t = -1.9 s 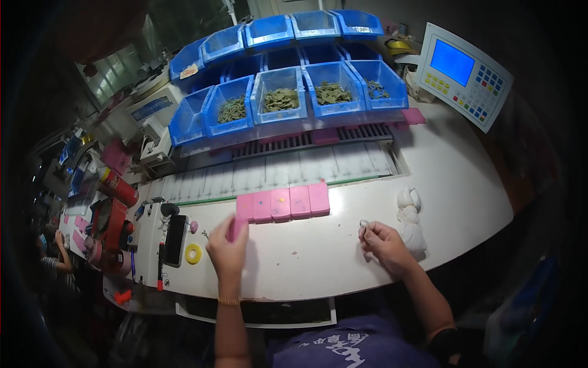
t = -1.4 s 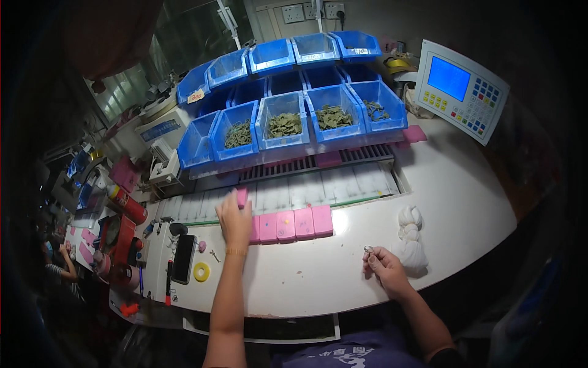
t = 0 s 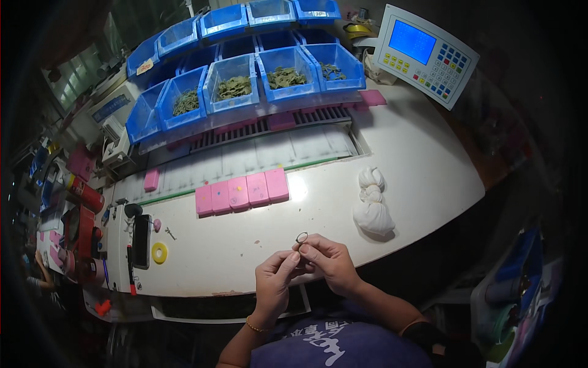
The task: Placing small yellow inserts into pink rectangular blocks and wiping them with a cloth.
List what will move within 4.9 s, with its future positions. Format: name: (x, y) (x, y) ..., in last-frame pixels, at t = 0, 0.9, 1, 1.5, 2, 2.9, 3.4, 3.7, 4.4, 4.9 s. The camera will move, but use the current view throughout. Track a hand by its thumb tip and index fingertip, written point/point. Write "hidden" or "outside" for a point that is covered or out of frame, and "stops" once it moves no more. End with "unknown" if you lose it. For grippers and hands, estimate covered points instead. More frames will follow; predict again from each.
pink rectangular block: (277, 184) (277, 184) (277, 184) (277, 184) (277, 184) (277, 184) (276, 234) (281, 252) (291, 258) (286, 256)
left hand: (293, 255)/(303, 254) (282, 285)/(280, 282) (271, 298)/(268, 297) (262, 305)/(258, 313) (271, 308)/(268, 309) (251, 320)/(258, 322) (259, 255)/(269, 242) (299, 264)/(286, 239) (300, 266)/(288, 246) (297, 268)/(287, 244)
right hand: (304, 248)/(296, 247) (303, 253)/(304, 249) (300, 250)/(302, 246) (194, 107)/(198, 106) (287, 188)/(289, 177) (267, 302)/(253, 299) (284, 247)/(270, 203) (300, 273)/(295, 224) (295, 266)/(286, 239) (290, 249)/(282, 237)

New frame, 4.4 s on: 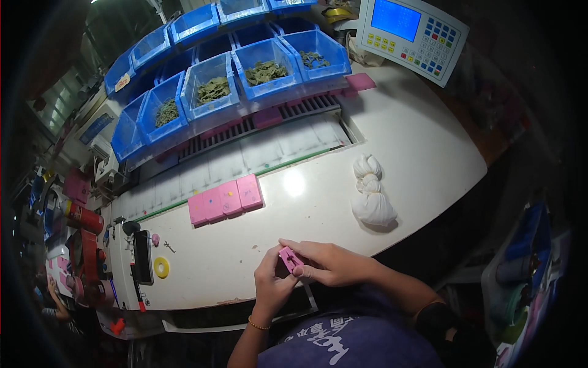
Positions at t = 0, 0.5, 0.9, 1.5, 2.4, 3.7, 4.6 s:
pink rectangular block: (291, 260) (286, 258) (287, 257) (283, 257) (269, 258) (288, 271) (289, 270)
small wax ring with stem: hidden hidden hidden hidden (255, 249) (278, 262) (279, 256)
left hand: (302, 266)/(287, 246) (299, 268)/(286, 245) (293, 268)/(285, 256) (281, 257)/(278, 261) (228, 241)/(260, 223) (253, 246)/(279, 248) (251, 240)/(285, 238)
right hand: (296, 269)/(283, 241) (289, 251)/(280, 239) (295, 257)/(280, 231) (292, 258)/(280, 227) (298, 281)/(293, 246) (289, 263)/(284, 253) (290, 263)/(285, 255)

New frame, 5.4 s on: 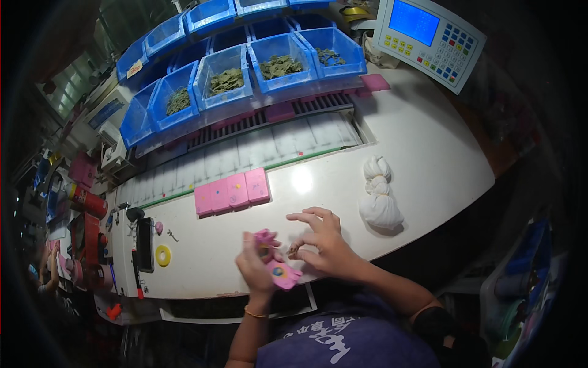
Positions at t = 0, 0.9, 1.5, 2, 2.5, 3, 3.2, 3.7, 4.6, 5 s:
pink rectangular block: (275, 262) (282, 277) (268, 261) (290, 252) (296, 260) (293, 261) (290, 256) (286, 253) (239, 254) (191, 164)
white knotted cloth pouch: (379, 195) (283, 243) (330, 257) (372, 210) stops
small wax ring with stem: (293, 251) (290, 240) (288, 231) (288, 231) (288, 231) (288, 231) (288, 231) (288, 231) (290, 232) (301, 213)
left hand: (242, 234)/(270, 234) (243, 235)/(275, 241) (231, 234)/(264, 232) (274, 265)/(282, 252) (295, 270)/(288, 255) (295, 272)/(287, 257) (290, 267)/(282, 251) (283, 263)/(277, 249) (241, 261)/(226, 244) (190, 166)/(178, 162)
right hand: (295, 259)/(296, 249) (299, 260)/(270, 254) (343, 269)/(314, 257) (298, 267)/(289, 245) (306, 269)/(299, 252) (308, 263)/(303, 238) (303, 263)/(306, 231) (294, 272)/(293, 251) (299, 224)/(293, 217) (307, 221)/(305, 221)

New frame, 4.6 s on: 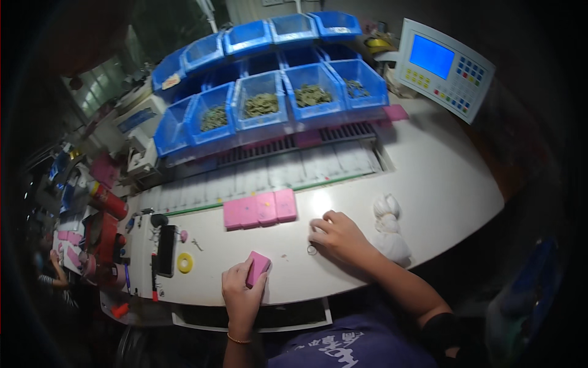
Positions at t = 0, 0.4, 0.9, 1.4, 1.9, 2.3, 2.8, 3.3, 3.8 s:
pink rectangular block: (257, 269) (216, 180) (159, 195) (159, 195) (159, 195) (159, 195) (159, 195) (159, 195) hidden
white knotted cloth pouch: (390, 231) (390, 231) (390, 231) (390, 231) (390, 231) (390, 231) (390, 231) (390, 231) (379, 213)
small wax ring with stem: (311, 249) (323, 233) (323, 227) (325, 242) (321, 253) (320, 249) (281, 187) hidden hidden
left hand: (263, 274)/(249, 257) (218, 181)/(206, 176) (304, 249)/(311, 248) (316, 258)/(324, 260) (321, 264)/(318, 262) (294, 310)/(286, 312) (256, 278)/(253, 287) (257, 277)/(255, 286) (245, 264)/(238, 252)
right hand: (320, 242)/(315, 235) (329, 240)/(326, 240) (324, 239)/(313, 233) (326, 253)/(315, 252) (323, 260)/(322, 254) (325, 252)/(325, 247) (289, 191)/(293, 189) (227, 99)/(230, 97) (358, 231)/(357, 202)

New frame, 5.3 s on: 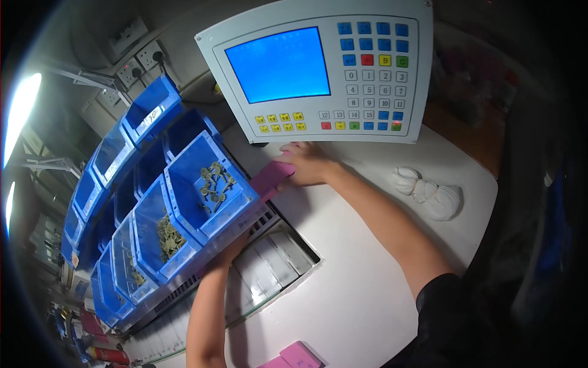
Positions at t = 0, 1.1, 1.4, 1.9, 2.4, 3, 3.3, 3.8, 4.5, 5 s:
pink rectangular block: hidden (231, 342) (205, 353) stops
pink rectangular block: hidden (245, 336) (216, 348) stops
pink rectangular block: hidden (259, 328) (228, 341) stops
pink rectangular block: hidden (272, 319) (243, 333) stops
pink rectangular block: hidden (293, 309) (260, 324) stops
left hand: (255, 226)/(240, 206) (255, 349)/(223, 325) outside/(209, 351) (209, 357)/(182, 338) (161, 299)/(150, 291) (177, 286)/(164, 279) (186, 279)/(175, 273) (189, 266)/(183, 260) (192, 256)/(182, 247) (201, 356)/(190, 344)
right hand: (279, 189)/(274, 159) (271, 335)/(266, 297) outside/(254, 338) (262, 342)/(242, 316) (209, 268)/(209, 239) (229, 263)/(226, 243) (262, 199)/(264, 185) (253, 206)/(254, 195) (206, 253)/(208, 244) (400, 183)/(400, 159)

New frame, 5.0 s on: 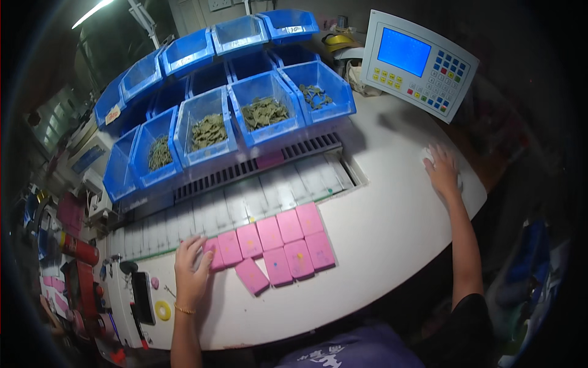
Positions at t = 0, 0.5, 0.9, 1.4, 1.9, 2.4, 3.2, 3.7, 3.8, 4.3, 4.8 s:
pink rectangular block: (252, 276) (256, 269) (239, 280) stops
pink rectangular block: (277, 266) (277, 266) (258, 272) stops
pink rectangular block: (299, 259) (299, 259) (279, 264) stops
pink rectangular block: (320, 250) (320, 250) (300, 255) stops
pink rectangular block: (269, 159) (269, 159) (269, 159) (269, 159) (269, 159) (269, 159) (276, 308) (272, 309) (276, 309) (290, 311) (290, 312)
white knotted cloth pouch: (439, 168) (408, 191) (408, 191) (400, 186) (383, 197) (389, 201) stops
white desk drawer: hidden (254, 346) (254, 346) (254, 346) (254, 346) (254, 346) (254, 346) (237, 344) (240, 352) (245, 361) (245, 361)
left hand: (215, 255)/(208, 239) (272, 286)/(250, 265) (264, 288)/(239, 276) (208, 271)/(192, 262) (176, 189)/(170, 187) (173, 189)/(168, 186) (256, 312)/(282, 295) (297, 311)/(272, 309) (300, 309)/(274, 309) (305, 312)/(281, 305) (307, 317)/(287, 299)
right hand: (426, 160)/(430, 145) (338, 250)/(339, 224) (298, 277)/(303, 253) (399, 186)/(404, 167) (387, 203)/(391, 187) (282, 184)/(298, 171) (299, 328)/(283, 292) (306, 351)/(298, 345) (308, 354)/(301, 349) (299, 304)/(294, 300) (297, 329)/(291, 296)

